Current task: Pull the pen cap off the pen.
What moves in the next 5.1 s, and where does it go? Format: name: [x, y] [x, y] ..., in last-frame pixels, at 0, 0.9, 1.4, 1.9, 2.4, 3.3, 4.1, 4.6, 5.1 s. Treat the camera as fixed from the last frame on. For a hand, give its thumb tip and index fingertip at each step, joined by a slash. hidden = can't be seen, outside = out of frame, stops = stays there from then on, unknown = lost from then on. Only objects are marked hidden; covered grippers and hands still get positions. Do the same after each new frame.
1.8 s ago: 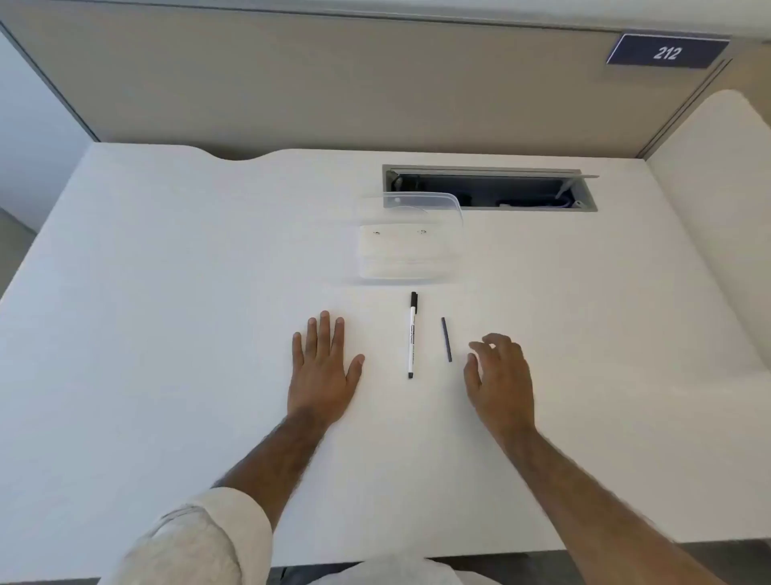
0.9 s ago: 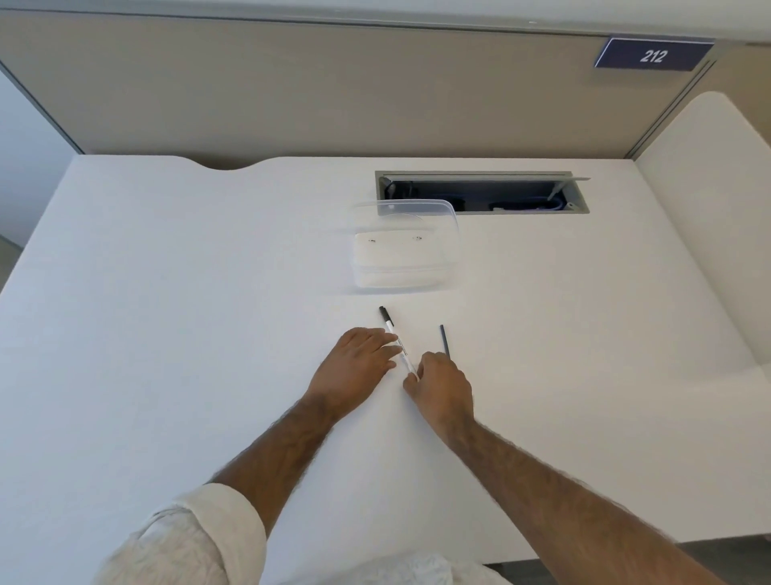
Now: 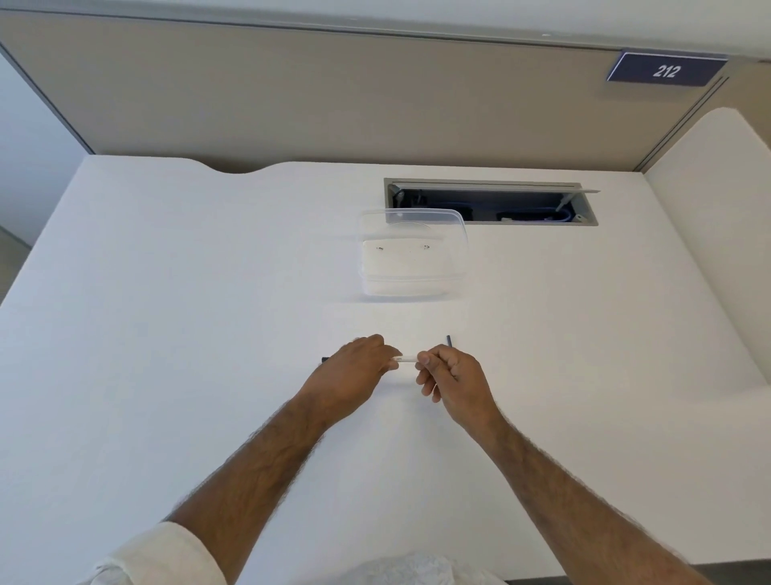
white pen with black cap: [395, 359] [401, 348] [402, 351] [404, 351] [406, 344] [410, 348] [410, 353] [411, 351] [406, 343]
left hand: [391, 360]/[397, 358] [395, 345]/[392, 348] [404, 345]/[397, 353] [396, 347]/[398, 356] [403, 336]/[400, 343] [408, 344]/[402, 352] [408, 350]/[405, 355] [406, 349]/[408, 353] [398, 344]/[399, 349]
right hand: [426, 355]/[421, 372] [429, 339]/[429, 368] [426, 339]/[426, 369] [430, 340]/[430, 371] [430, 345]/[434, 355] [434, 343]/[438, 360] [437, 350]/[439, 364] [442, 357]/[438, 355] [443, 344]/[431, 351]

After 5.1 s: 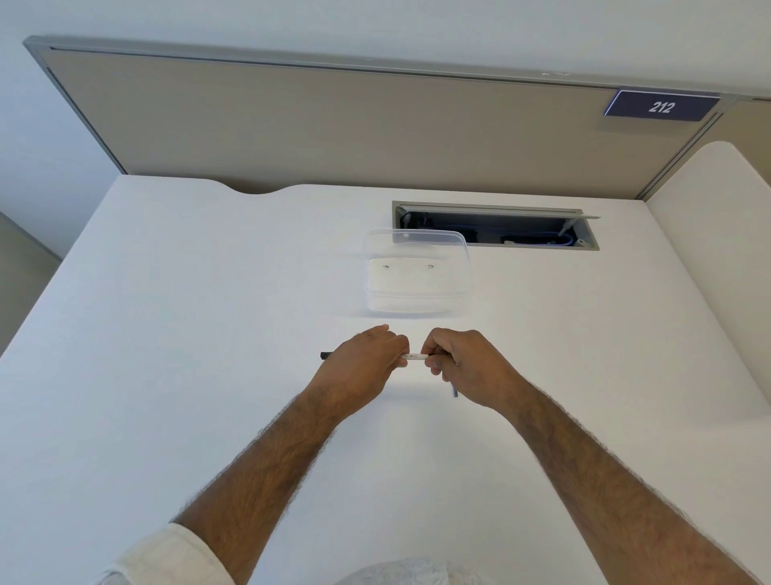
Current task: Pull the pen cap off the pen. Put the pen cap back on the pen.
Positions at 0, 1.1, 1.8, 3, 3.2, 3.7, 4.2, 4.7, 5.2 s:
white pen with black cap: [406, 356] [405, 352] [402, 347] [382, 352] [382, 353] [383, 359] [391, 362] [389, 343] [371, 332]
short black pen end plug: hidden [430, 352] [440, 337] [434, 363] [435, 363] [434, 366] [433, 369] hidden hidden
left hand: [398, 356]/[398, 361] [410, 350]/[407, 354] [396, 343]/[397, 355] [377, 348]/[373, 358] [377, 348]/[376, 358] [376, 354]/[380, 359] [386, 354]/[390, 356] [384, 331]/[368, 341] [374, 324]/[375, 332]
right hand: [441, 358]/[429, 363] [441, 354]/[426, 352] [453, 343]/[447, 343] [438, 363]/[443, 372] [439, 363]/[443, 372] [433, 359]/[437, 372] [424, 343]/[428, 355] [414, 349]/[414, 353] [399, 360]/[405, 366]

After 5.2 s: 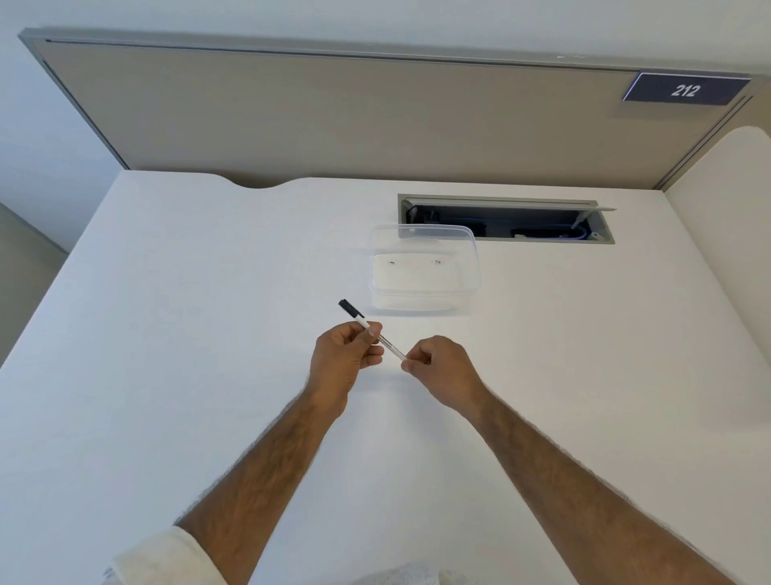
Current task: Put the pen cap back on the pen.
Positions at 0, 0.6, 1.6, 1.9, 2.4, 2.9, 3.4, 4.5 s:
white pen with black cap: [376, 333] [400, 339] [406, 338] [403, 340] stops
left hand: [378, 325]/[379, 333] [401, 343]/[399, 350] [404, 344]/[406, 343] [405, 347]/[406, 342] [402, 345]/[401, 352] [399, 343]/[400, 352] [406, 345]/[404, 346] [402, 341]/[403, 341]
right hand: [404, 362]/[411, 368] [399, 354]/[398, 359] [403, 347]/[406, 360] [404, 349]/[402, 354] [406, 353]/[409, 366] [399, 356]/[405, 368] [406, 351]/[412, 361] [401, 358]/[404, 365]

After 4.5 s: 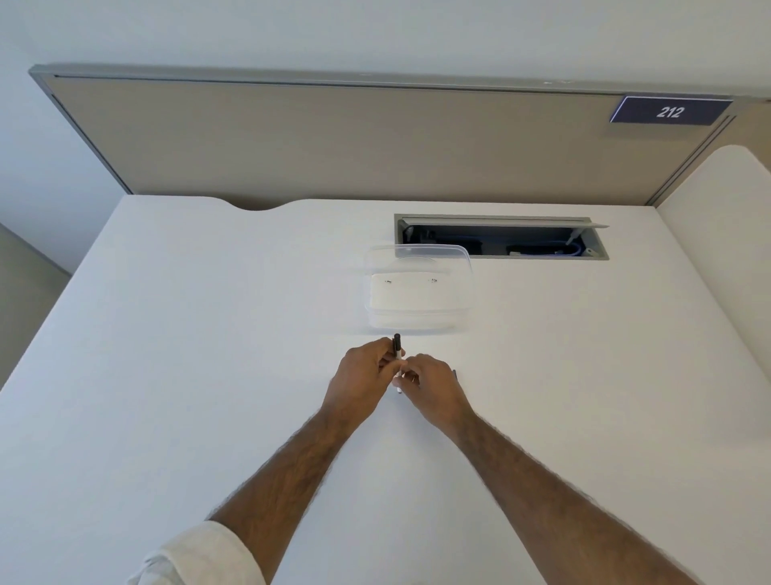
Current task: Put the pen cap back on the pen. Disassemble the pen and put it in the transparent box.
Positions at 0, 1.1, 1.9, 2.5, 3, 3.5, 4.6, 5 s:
white pen with black cap: [398, 362] [377, 332] [356, 384] [361, 385] [380, 378] [383, 379] stops
thin dark blue ink refill: hidden [403, 384] [414, 382] [412, 374] [412, 374] [412, 374] [404, 371] [408, 274]
left hand: [399, 362]/[399, 361] [374, 324]/[376, 321] [357, 374]/[358, 372] [365, 381]/[364, 383] [351, 375]/[347, 355] [346, 382]/[332, 350] stops
right hand: [398, 378]/[401, 385] [411, 393]/[414, 401] [419, 387]/[422, 391] [369, 398]/[374, 403] [382, 391]/[387, 396] [388, 389]/[392, 391] [413, 379]/[415, 381] [423, 275]/[421, 276]

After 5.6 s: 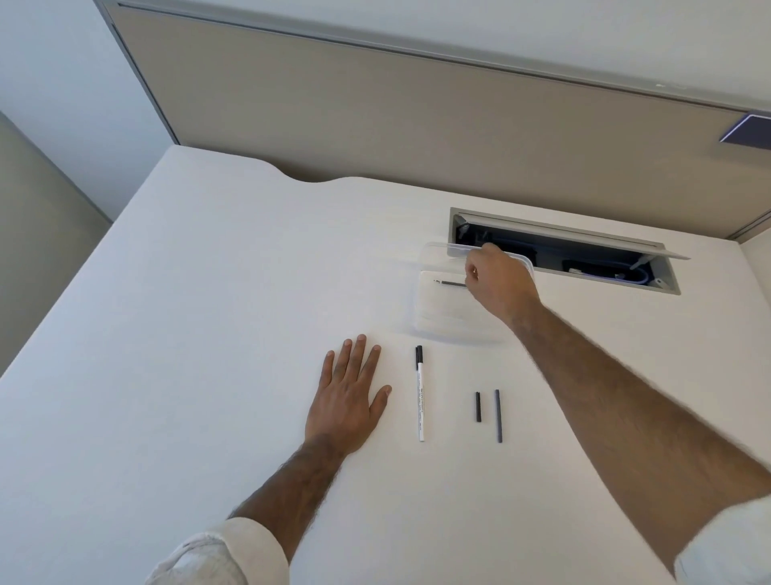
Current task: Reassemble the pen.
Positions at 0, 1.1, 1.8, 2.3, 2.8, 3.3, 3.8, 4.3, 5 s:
white pen with black cap: [420, 393] [421, 398] [418, 397] [422, 393] [424, 378] [426, 376] [426, 375] [428, 373] [427, 368]
thin dark blue ink refill: [499, 416] [499, 416] [499, 416] [509, 413] [523, 377] [515, 365] [514, 366] [504, 367] hidden
left hand: [381, 385]/[371, 346] [399, 409]/[417, 387] [409, 399]/[415, 397] [415, 397]/[420, 393] [414, 382]/[419, 379] [419, 379]/[424, 376] [421, 377]/[426, 376] [428, 376]/[431, 377] [433, 370]/[429, 371]
right hand: [479, 271]/[476, 276] [436, 412]/[437, 408] [520, 414]/[522, 420] [522, 423]/[514, 418] [519, 380]/[517, 370] [507, 364]/[511, 364] [505, 362]/[509, 364] [484, 370]/[484, 366] [494, 369]/[494, 360]

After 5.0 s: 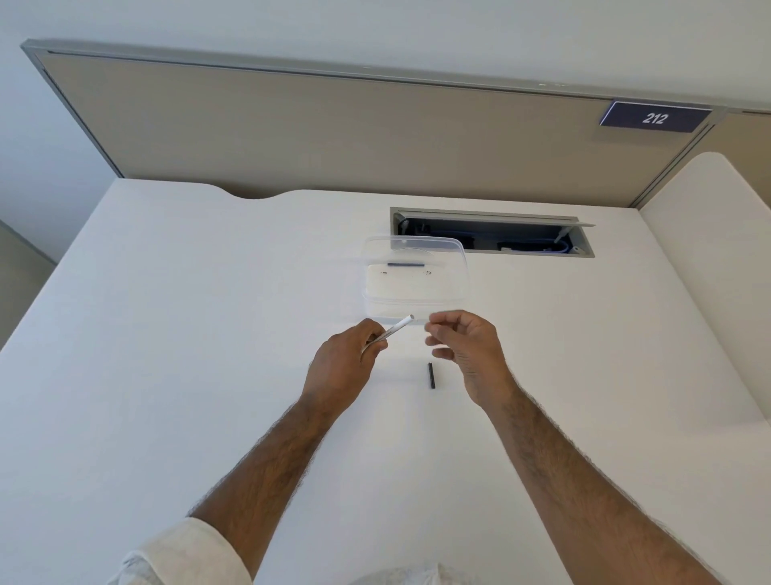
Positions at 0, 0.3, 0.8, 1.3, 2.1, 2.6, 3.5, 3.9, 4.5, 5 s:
white pen with black cap: [375, 341] [378, 342] [375, 343] [379, 342] [384, 344] [400, 339] [416, 337] [415, 335] [405, 329] [415, 328]
short black pen end plug: [431, 375] [431, 372] [433, 373] [440, 318] [431, 334] [436, 333] hidden hidden hidden hidden
left hand: [379, 341]/[376, 342] [379, 343]/[376, 344] [376, 344]/[372, 345] [378, 344]/[375, 345] [380, 345]/[382, 344] [397, 337]/[396, 349] [412, 333]/[408, 345] [415, 334]/[409, 341] [417, 328]/[409, 334] [413, 328]/[412, 335]
right hand: [431, 332]/[430, 324] [436, 380]/[440, 379] [448, 381]/[442, 379] [451, 325]/[446, 318] [436, 336]/[429, 331] [445, 335]/[432, 330] [445, 329]/[445, 351] [446, 324]/[449, 353] [447, 322]/[451, 347] [444, 322]/[442, 337]

